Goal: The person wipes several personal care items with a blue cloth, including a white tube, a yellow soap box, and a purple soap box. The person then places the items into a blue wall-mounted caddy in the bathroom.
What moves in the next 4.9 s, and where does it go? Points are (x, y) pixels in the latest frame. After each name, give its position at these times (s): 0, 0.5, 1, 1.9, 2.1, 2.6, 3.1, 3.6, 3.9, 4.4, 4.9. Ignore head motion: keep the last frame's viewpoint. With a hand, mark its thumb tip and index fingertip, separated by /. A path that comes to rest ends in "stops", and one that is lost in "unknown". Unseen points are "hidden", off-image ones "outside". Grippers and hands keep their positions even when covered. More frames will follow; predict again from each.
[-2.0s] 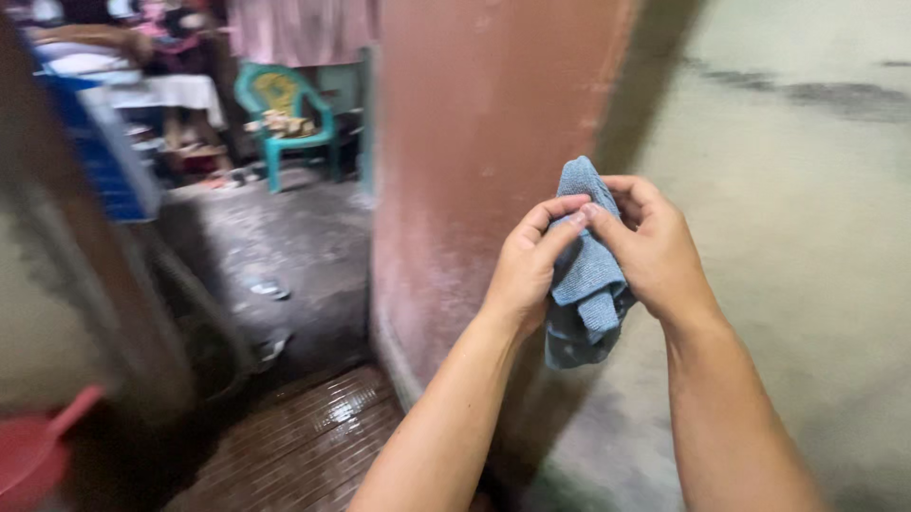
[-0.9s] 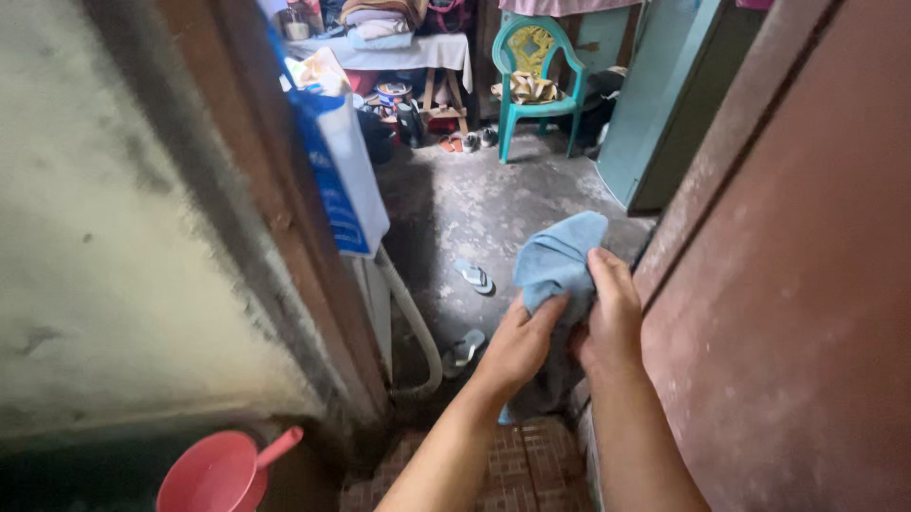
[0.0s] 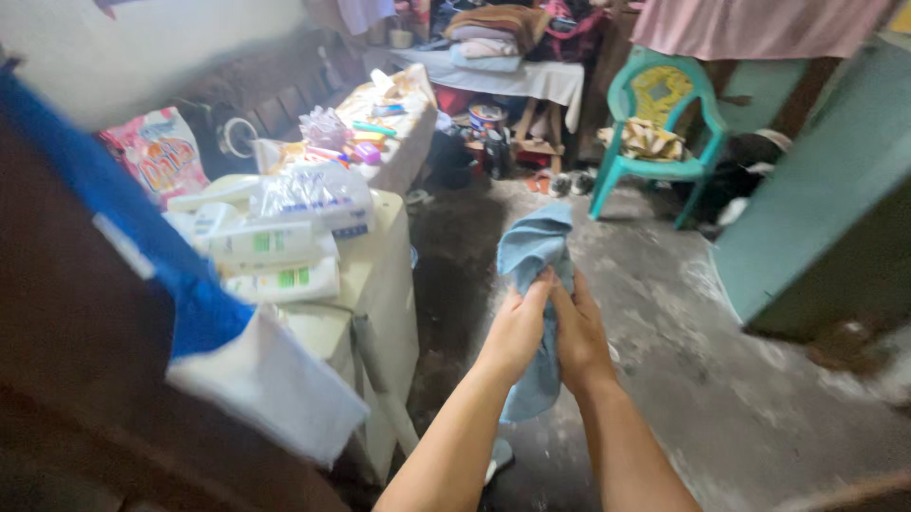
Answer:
blue cloth: (537, 292) (521, 211) (537, 157) (610, 81) (602, 80) (534, 67) (493, 58) (459, 58) (437, 73) (409, 67) (376, 41)
pink Pond's tube: hidden hidden hidden (389, 92) (389, 92) (389, 92) (389, 92) (389, 92) (389, 92) (392, 97) (359, 60)
left hand: (544, 274)/(557, 272) (530, 197)/(544, 213) (542, 137)/(554, 145) (612, 58)/(619, 69) (603, 55)/(611, 71) (531, 47)/(542, 59) (490, 39)/(495, 55) (458, 34)/(461, 57) (422, 45)/(425, 56) (379, 86)/(370, 90) (365, 52)/(355, 54)
right hand: (554, 286)/(552, 264) (538, 196)/(529, 192) (556, 141)/(544, 142) (614, 79)/(612, 68) (607, 78)/(605, 70) (539, 63)/(536, 60) (494, 45)/(492, 43) (457, 50)/(455, 50) (434, 58)/(431, 58) (402, 57)/(398, 58) (374, 36)/(369, 35)

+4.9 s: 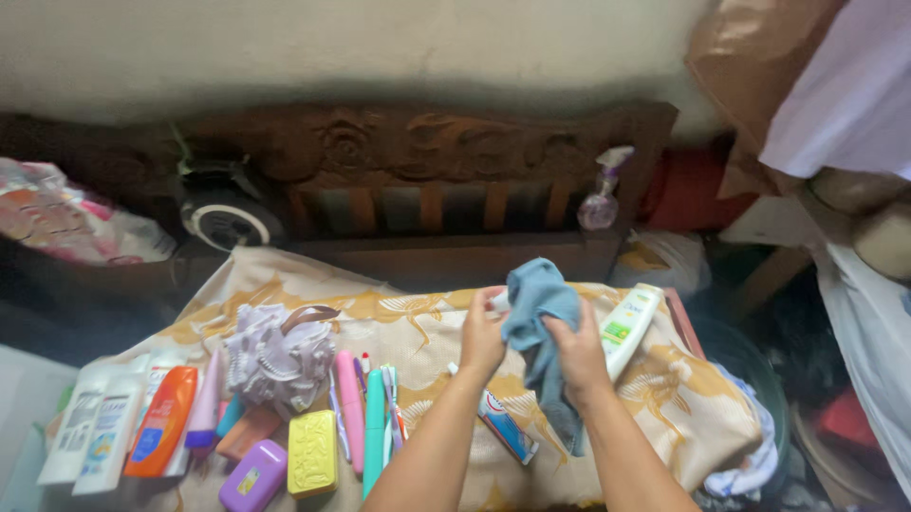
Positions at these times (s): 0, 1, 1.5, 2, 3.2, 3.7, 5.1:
blue cloth: (541, 327) (556, 258) (585, 309) (553, 252) (507, 239) (552, 239) (538, 375)
pink Pond's tube: (503, 303) (542, 308) (574, 312) (559, 352) hidden (574, 361) (545, 447)
white and blue toothpaste tube: (498, 421) (498, 421) (498, 421) (498, 421) (498, 421) (498, 421) (476, 394)
left hand: (517, 308)/(501, 290) (570, 256)/(534, 229) (584, 263)/(571, 219) (566, 279)/(559, 242) (504, 214)/(521, 194) (581, 274)/(572, 250) (497, 397)/(455, 385)
right hand: (547, 315)/(553, 293) (574, 271)/(580, 220) (599, 242)/(568, 243) (584, 254)/(583, 232) (544, 284)/(511, 276) (587, 210)/(557, 218) (542, 335)/(532, 347)

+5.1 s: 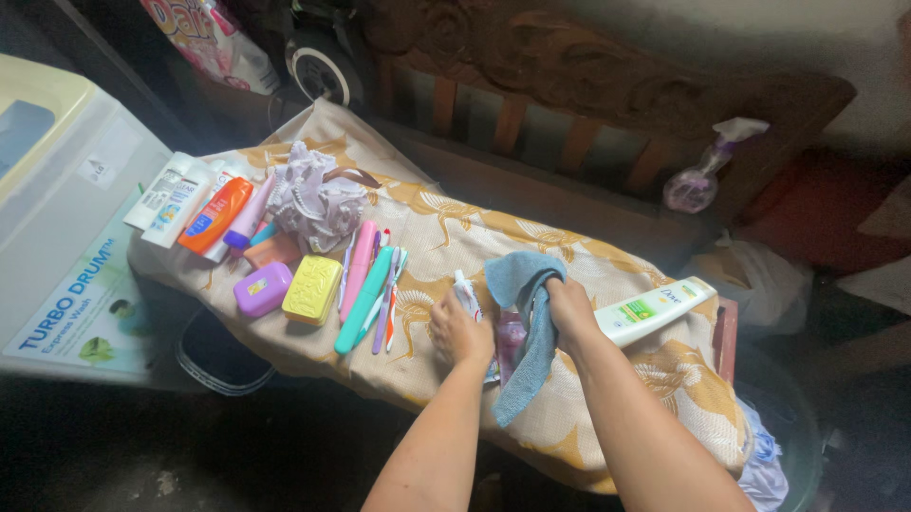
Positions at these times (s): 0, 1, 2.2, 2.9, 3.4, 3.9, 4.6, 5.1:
blue cloth: (530, 316) (518, 288) (499, 217) (460, 206) (499, 273) (549, 335) (537, 337) (537, 337)
pink Pond's tube: (511, 338) (511, 338) (511, 338) (511, 338) (511, 338) (511, 338) (501, 392) (462, 367)
white and blue toothpaste tube: (471, 313) hidden (448, 217) (364, 177) (370, 200) (482, 312) (493, 335) (481, 344)
left hand: (487, 323)/(453, 296) (511, 262)/(519, 232) (491, 200)/(509, 228) (451, 155)/(460, 150) (419, 125)/(428, 140) (528, 265)/(519, 265) (521, 285)/(510, 287) (500, 286)/(491, 288)
right hand: (550, 281)/(536, 289) (519, 216)/(552, 172) (515, 175)/(517, 154) (462, 176)/(484, 137) (509, 228)/(513, 235) (525, 306)/(562, 282) (488, 336)/(492, 322) (481, 327)/(482, 304)

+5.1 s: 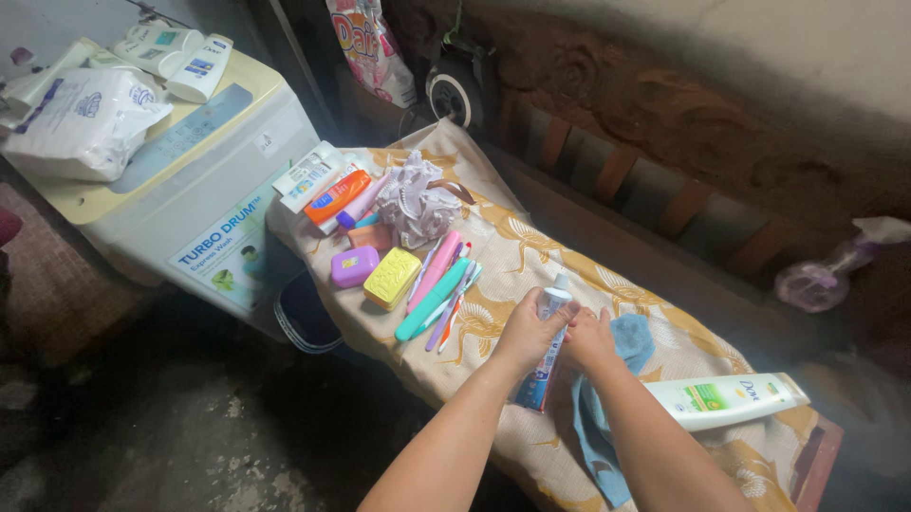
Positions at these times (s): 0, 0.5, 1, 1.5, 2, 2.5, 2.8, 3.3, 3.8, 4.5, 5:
pink Pond's tube: (505, 375) (413, 312) outside outside outside outside outside outside outside outside outside
white and blue toothpaste tube: (545, 346) (465, 310) (166, 310) outside outside outside outside outside outside outside outside
left hand: (577, 303)/(568, 305) (484, 263)/(482, 265) (147, 257)/(157, 246) outside outside outside outside outside outside outside outside
right hand: (549, 346)/(555, 326) (492, 266)/(499, 225) (166, 248)/(175, 215) outside outside outside outside outside outside outside outside

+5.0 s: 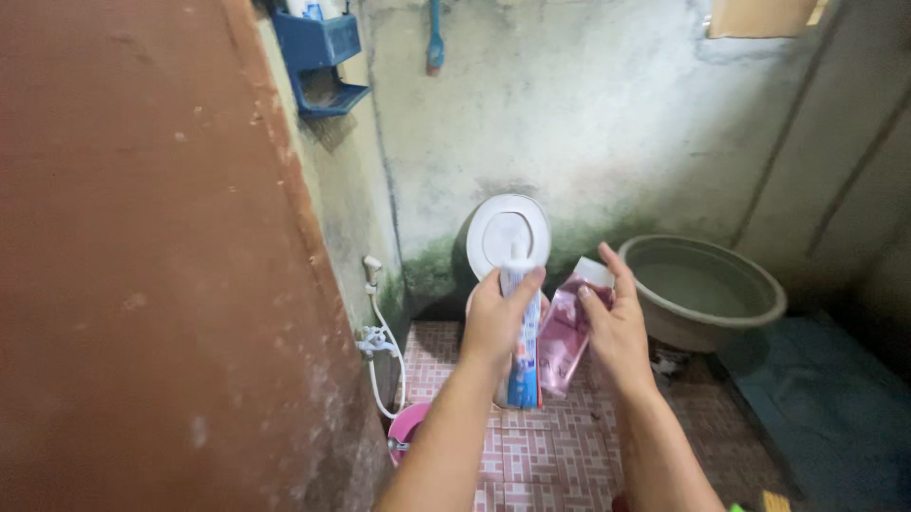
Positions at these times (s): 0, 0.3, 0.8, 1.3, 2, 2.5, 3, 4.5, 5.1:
pink Pond's tube: (569, 330) (566, 283) (557, 196) (507, 107) outside outside outside hidden hidden
white and blue toothpaste tube: (521, 330) (520, 249) (498, 150) (463, 52) outside outside outside outside hidden
left hand: (539, 273)/(535, 285) (522, 190)/(524, 195) (501, 98)/(480, 105) (473, 29)/(456, 20) outside unknown
right hand: (582, 290)/(601, 245) (565, 247)/(553, 214) (549, 156)/(542, 137) (498, 70)/(493, 53) outside outside outside outside (366, 58)/(346, 36)

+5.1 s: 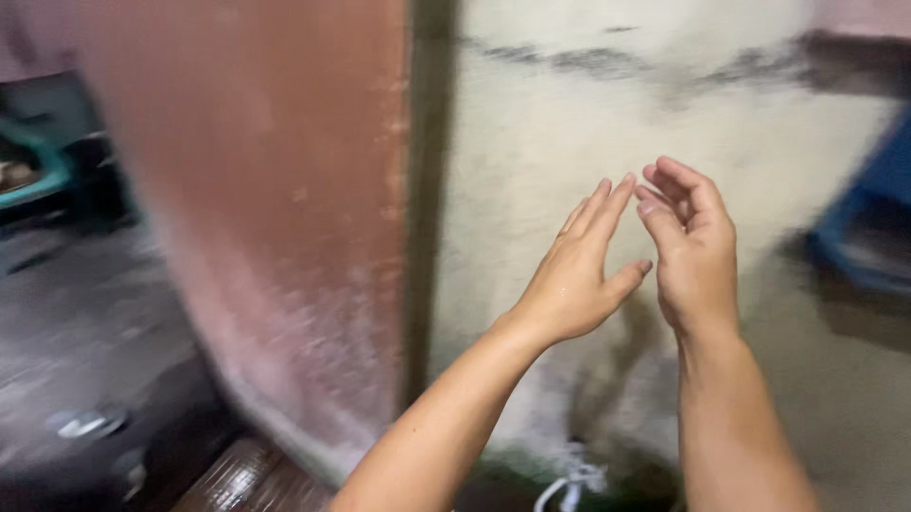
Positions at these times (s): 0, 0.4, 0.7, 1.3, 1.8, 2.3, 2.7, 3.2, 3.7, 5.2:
left hand: (645, 268)/(628, 178) (339, 286)/(304, 248) (100, 386)/(92, 376) outside outside outside outside outside outside outside
right hand: (648, 206)/(662, 165) (350, 257)/(339, 228) (105, 367)/(78, 348) outside outside outside outside outside outside outside

